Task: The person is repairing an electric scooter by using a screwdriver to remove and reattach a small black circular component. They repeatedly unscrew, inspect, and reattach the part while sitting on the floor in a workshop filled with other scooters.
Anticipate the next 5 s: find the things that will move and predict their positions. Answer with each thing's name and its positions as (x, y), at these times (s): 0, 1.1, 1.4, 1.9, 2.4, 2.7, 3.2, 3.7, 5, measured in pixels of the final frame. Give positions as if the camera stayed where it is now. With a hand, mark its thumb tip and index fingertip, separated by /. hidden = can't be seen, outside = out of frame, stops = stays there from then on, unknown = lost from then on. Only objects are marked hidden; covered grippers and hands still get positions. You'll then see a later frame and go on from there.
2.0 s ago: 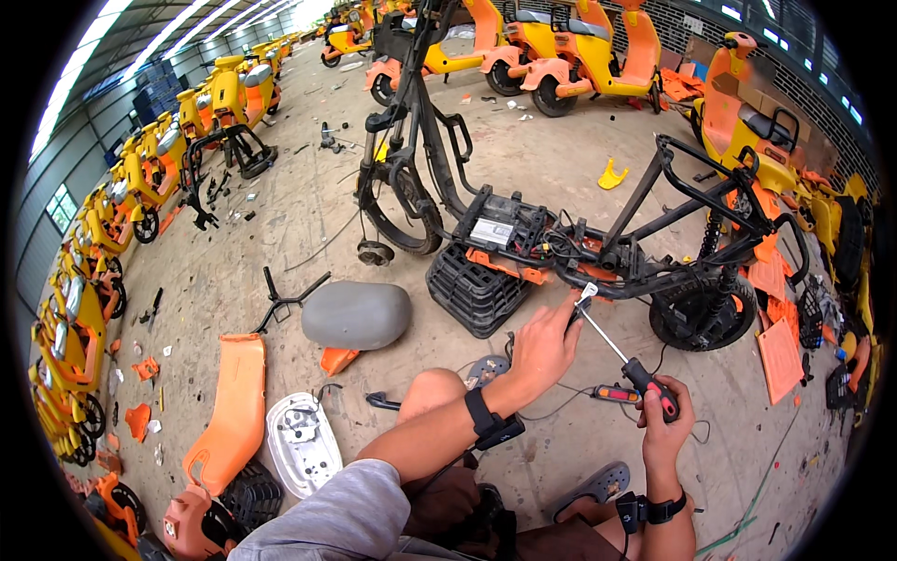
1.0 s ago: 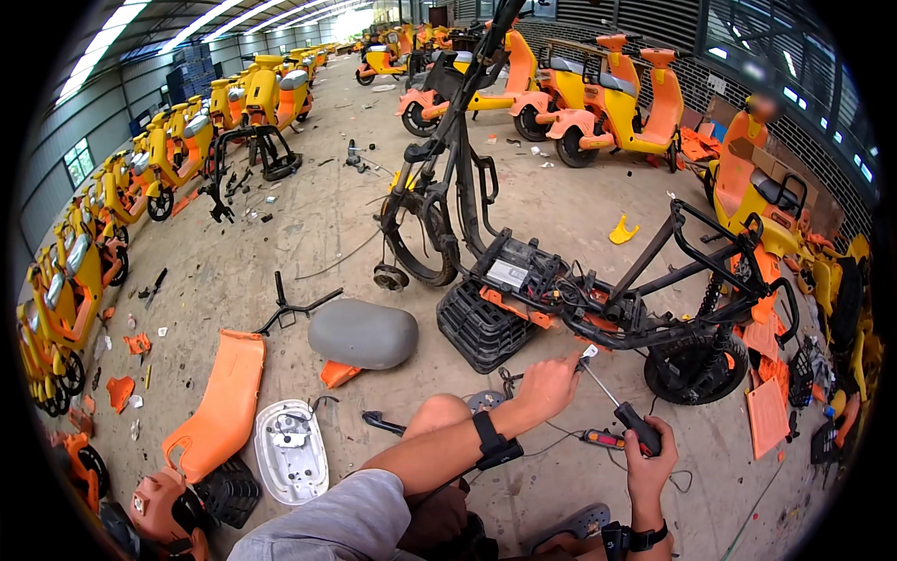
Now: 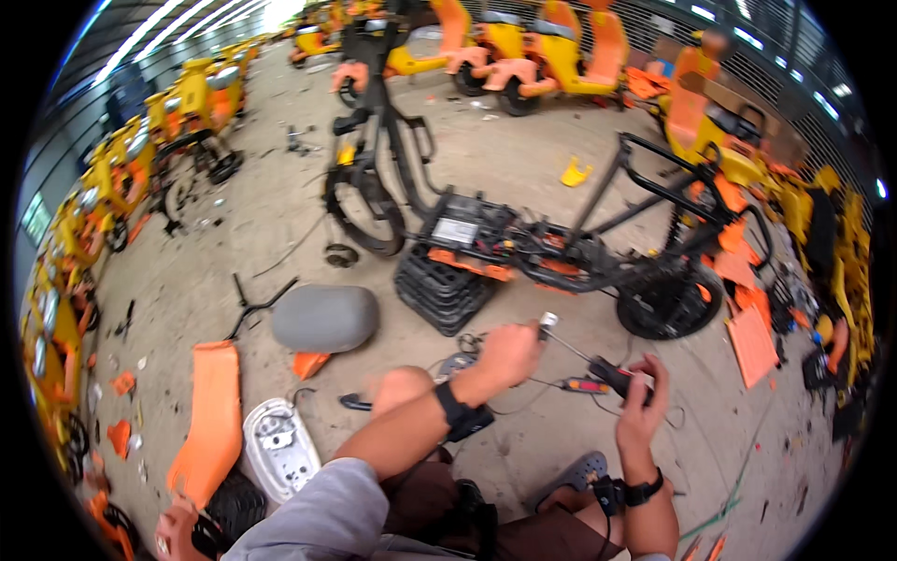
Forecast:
black round component with metal bracket: (544, 330) (547, 333) (548, 336) (549, 342) (550, 346) (549, 346) (548, 349) (543, 352) (536, 351)

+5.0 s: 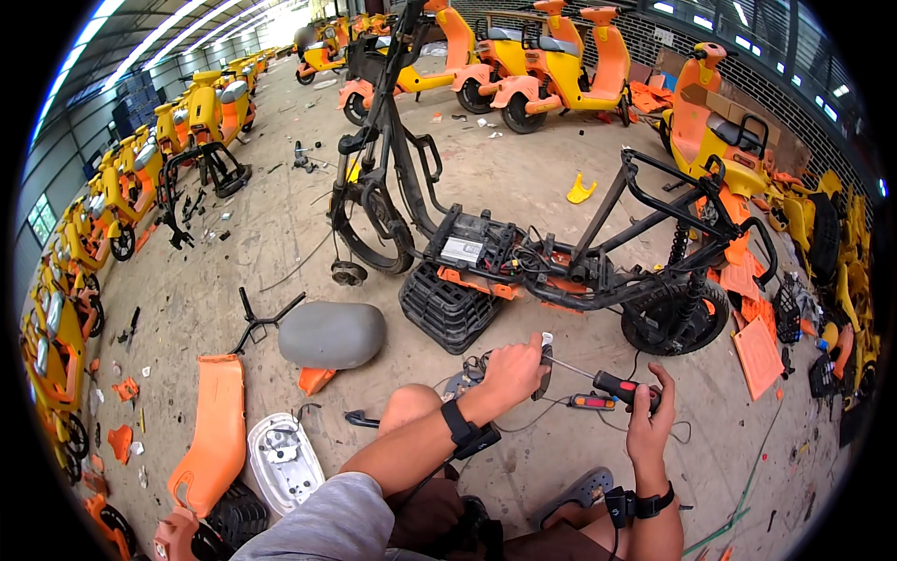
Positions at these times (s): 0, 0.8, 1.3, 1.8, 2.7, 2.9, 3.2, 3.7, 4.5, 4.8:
black and red screwdriver: (604, 381) (600, 382) (600, 382) (601, 381) (597, 382) (600, 381) (597, 382) (627, 371) (618, 371) (618, 369)
black round component with metal bracket: (542, 369) (543, 368) (543, 370) (542, 367) (537, 363) (543, 359) (542, 358) (551, 340) stops
left hand: (546, 369)/(532, 349) (545, 368)/(531, 348) (544, 369)/(532, 349) (544, 368)/(530, 346) (537, 365)/(525, 347) (541, 361)/(529, 345) (541, 359)/(529, 344) (550, 343)/(537, 330) (550, 337)/(537, 322) (550, 337)/(536, 322)
right hand: (636, 394)/(653, 365) (632, 397)/(654, 366) (632, 393)/(648, 368) (634, 392)/(650, 368) (626, 392)/(630, 388) (628, 393)/(633, 387) (626, 395)/(631, 388) (657, 396)/(663, 384) (646, 394)/(656, 381) (645, 395)/(655, 382)

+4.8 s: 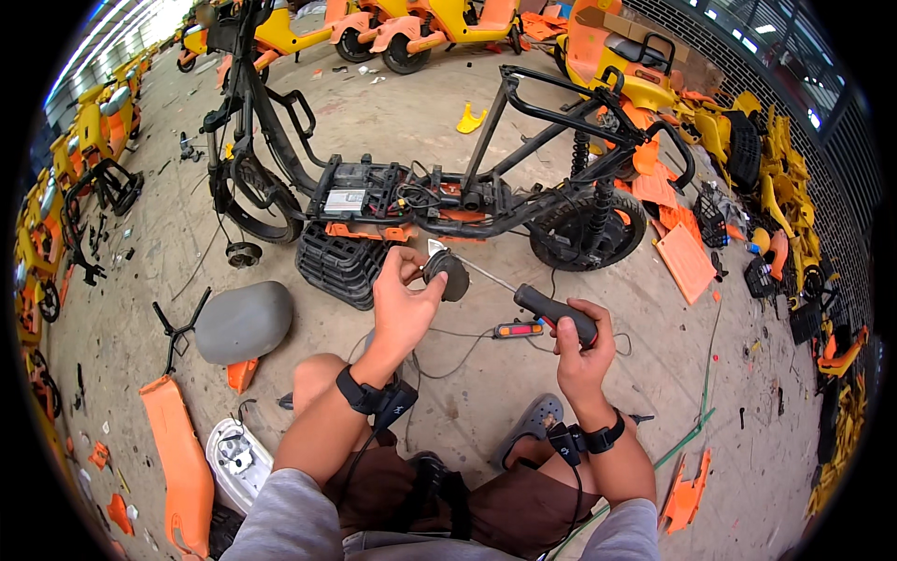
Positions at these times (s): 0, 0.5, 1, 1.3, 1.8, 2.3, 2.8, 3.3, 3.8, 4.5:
black and red screwdriver: (527, 296) (523, 296) (516, 298) (514, 298) (511, 301) (522, 302) (520, 303) (515, 301) (498, 303) (558, 281)
black round component with metal bracket: (446, 275) (445, 274) (442, 277) (442, 276) (442, 282) (446, 281) (445, 279) (445, 273) (434, 275) (458, 244)
left hand: (443, 274)/(424, 260) (442, 274)/(424, 262) (437, 277)/(420, 261) (435, 279)/(420, 243) (435, 284)/(428, 255) (446, 280)/(437, 259) (445, 281)/(435, 262) (440, 278)/(434, 259) (423, 279)/(419, 257) (476, 248)/(462, 227)
right hand: (564, 319)/(573, 303) (561, 320)/(571, 303) (547, 328)/(563, 306) (541, 331)/(557, 307) (542, 331)/(558, 304) (569, 313)/(566, 294) (563, 316)/(567, 295) (558, 317)/(561, 293) (537, 327)/(548, 302) (586, 298)/(599, 280)

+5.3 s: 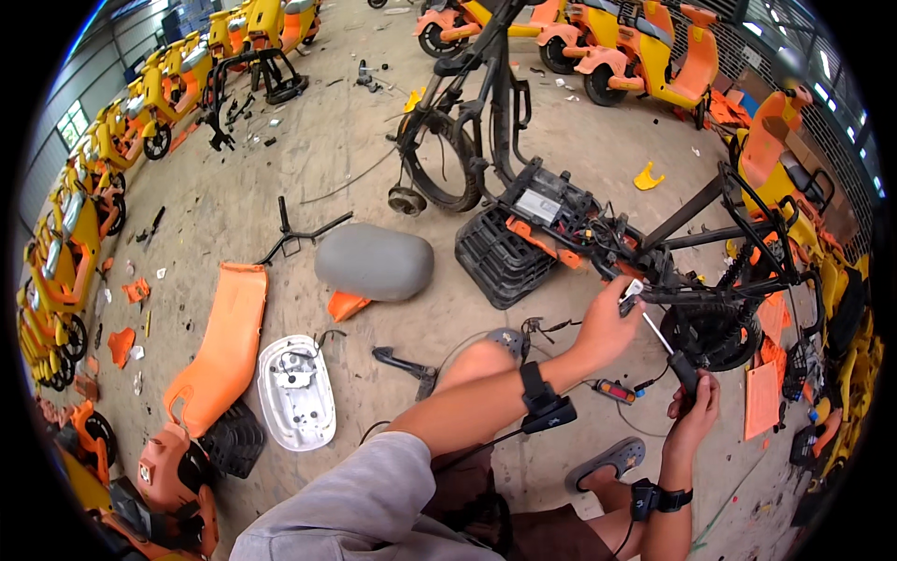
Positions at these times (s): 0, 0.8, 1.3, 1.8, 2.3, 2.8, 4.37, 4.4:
black and red screwdriver: (677, 359) (672, 373) (668, 377) (668, 380) (678, 382) (666, 380) (627, 340) (626, 341)
black round component with metal bracket: (631, 297) (622, 309) (616, 326) (613, 328) (617, 331) (612, 328) (565, 280) (564, 280)
left hand: (642, 302)/(637, 287) (637, 309)/(637, 302) (608, 277)/(629, 299) (608, 280)/(625, 298) (614, 285)/(627, 301) (609, 283)/(622, 297) (556, 225)/(569, 247) (556, 225)/(569, 248)
right hand: (707, 376)/(698, 371) (696, 395)/(703, 384) (679, 413)/(708, 392) (684, 421)/(719, 398) (696, 429)/(730, 401) (676, 426)/(714, 399) (642, 378)/(652, 362) (643, 378)/(650, 364)

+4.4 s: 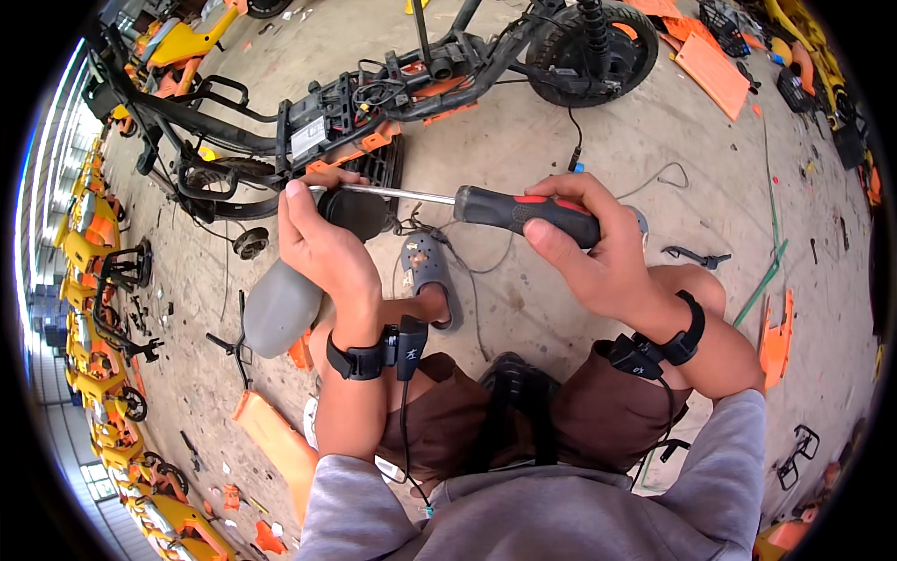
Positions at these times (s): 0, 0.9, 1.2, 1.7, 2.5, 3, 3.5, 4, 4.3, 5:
black and red screwdriver: (471, 205) (511, 209) (512, 211) (517, 213) (520, 204) (518, 208) (519, 209) (514, 206) (518, 203) (505, 215)
black round component with metal bracket: (355, 212) (368, 210) (365, 213) (366, 217) (370, 217) (371, 215) (375, 215) (379, 214) (388, 209) (387, 215)
left hand: (288, 189)/(329, 182) (284, 193)/(320, 198) (286, 196)/(323, 201) (302, 204)/(347, 200) (318, 203)/(366, 199) (318, 201)/(365, 199) unknown
right hand: (530, 229)/(536, 195) (564, 259)/(585, 204) (564, 257)/(586, 202) (565, 259)/(584, 205) (573, 234)/(573, 200) (565, 244)/(573, 202) (574, 240)/(575, 201) (565, 234)/(573, 187) (567, 233)/(579, 189) (558, 245)/(569, 200)

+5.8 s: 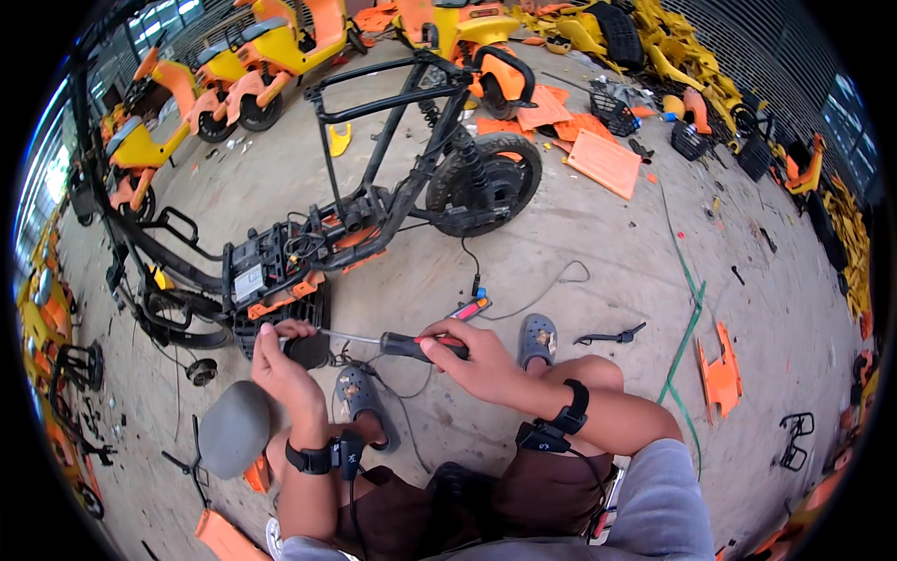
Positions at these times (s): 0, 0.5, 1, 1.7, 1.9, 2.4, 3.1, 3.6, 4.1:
black and red screwdriver: (392, 344) (410, 354) (377, 345) (407, 332) (403, 334) (397, 328) (392, 328) (378, 319) (392, 316)
black round component with metal bracket: (307, 349) (293, 347) (279, 344) (289, 340) (285, 340) stops
left hand: (262, 326)/(292, 339) (289, 319)/(309, 326) (235, 319)/(265, 325) (233, 321)/(252, 333) (230, 322)/(250, 333) (236, 326)/(259, 335) (240, 322)/(263, 329) (229, 326)/(252, 332) (236, 327)/(263, 333)
right hand: (423, 349)/(424, 338) (422, 379)/(432, 365) (397, 364)/(400, 346) (442, 346)/(442, 322) (437, 348)/(437, 323) (428, 327)/(425, 323) (424, 347)/(428, 300) (431, 338)/(421, 297) (442, 306)/(432, 301)

